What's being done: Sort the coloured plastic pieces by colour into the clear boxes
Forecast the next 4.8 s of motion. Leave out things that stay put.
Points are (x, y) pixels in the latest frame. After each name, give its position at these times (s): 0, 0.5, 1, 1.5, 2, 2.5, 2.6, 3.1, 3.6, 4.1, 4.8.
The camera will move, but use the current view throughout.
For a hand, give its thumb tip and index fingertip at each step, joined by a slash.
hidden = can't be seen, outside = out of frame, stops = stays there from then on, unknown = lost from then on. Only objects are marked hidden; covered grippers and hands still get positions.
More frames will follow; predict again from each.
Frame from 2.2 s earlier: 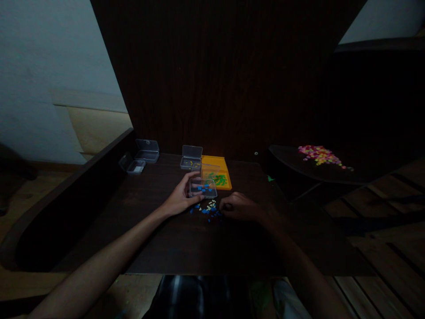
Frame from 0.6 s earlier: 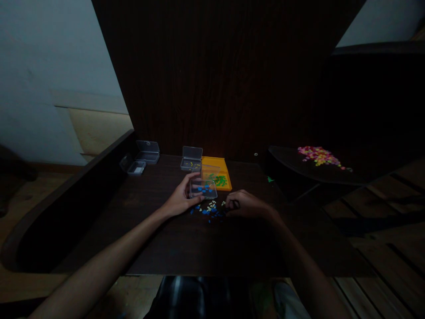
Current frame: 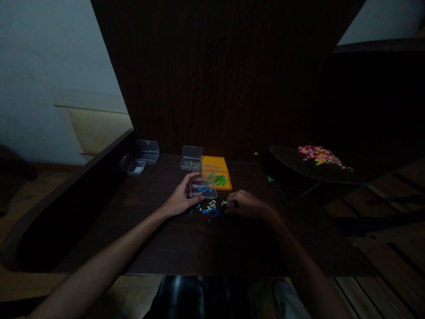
right hand: (227, 212)/(232, 211) (231, 211)/(228, 210) (230, 210)/(227, 210) (228, 204)/(227, 203) (210, 195)/(208, 191) (199, 197)/(198, 193) (198, 197)/(198, 193) (206, 194)/(202, 189) (221, 211)/(221, 211) (225, 212)/(224, 213) (226, 211)/(221, 210)

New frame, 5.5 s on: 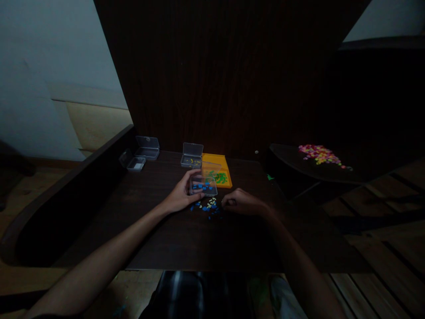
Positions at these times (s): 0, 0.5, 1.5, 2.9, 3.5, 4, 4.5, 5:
left hand: (205, 195)/(201, 173) (208, 202)/(206, 177) (209, 203)/(207, 179) (205, 192)/(199, 171) stops
right hand: (225, 209)/(223, 209) (221, 195)/(220, 196) (218, 190)/(217, 192) (218, 204)/(218, 203) (220, 204)/(218, 203) (216, 207)/(213, 206) stops

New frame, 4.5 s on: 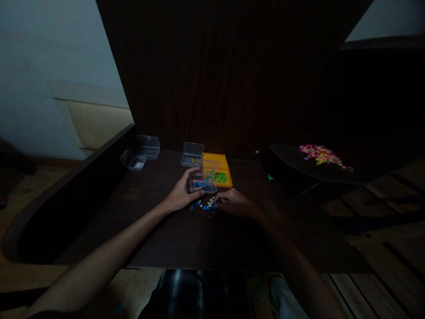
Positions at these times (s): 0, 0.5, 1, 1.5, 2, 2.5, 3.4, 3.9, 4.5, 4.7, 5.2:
left hand: (206, 193)/(201, 171) (205, 193)/(200, 171) (205, 193)/(201, 171) (209, 199)/(205, 175) stops
right hand: (216, 207)/(214, 206) (215, 205)/(215, 205) (217, 198)/(219, 194) (214, 191)/(216, 189) (202, 188)/(200, 187) (202, 189)/(198, 188) (201, 187)/(196, 186) (204, 184)/(199, 183) (207, 187)/(203, 186) stops

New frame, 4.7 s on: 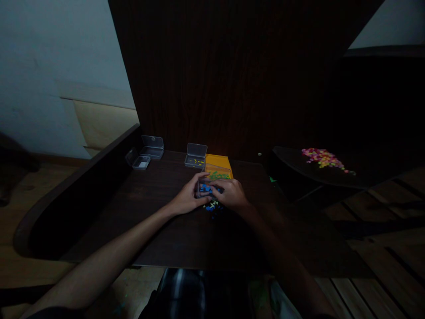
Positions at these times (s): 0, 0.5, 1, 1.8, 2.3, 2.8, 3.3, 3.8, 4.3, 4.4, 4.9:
right hand: (212, 187)/(207, 186) (213, 187)/(207, 186) (208, 190)/(205, 189) (215, 187)/(213, 188) (227, 201)/(224, 202) (223, 198)/(223, 199) (217, 194)/(215, 195) (224, 189)/(221, 190) (225, 208)/(221, 209) stops

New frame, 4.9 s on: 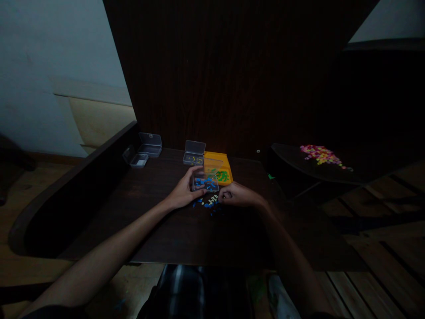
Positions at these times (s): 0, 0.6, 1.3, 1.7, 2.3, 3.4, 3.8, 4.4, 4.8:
right hand: (222, 202)/(221, 204) (214, 191)/(213, 192) (223, 199)/(221, 201) (221, 203)/(217, 204) (224, 200)/(222, 201) (218, 190)/(216, 190) (222, 208)/(220, 208) stops

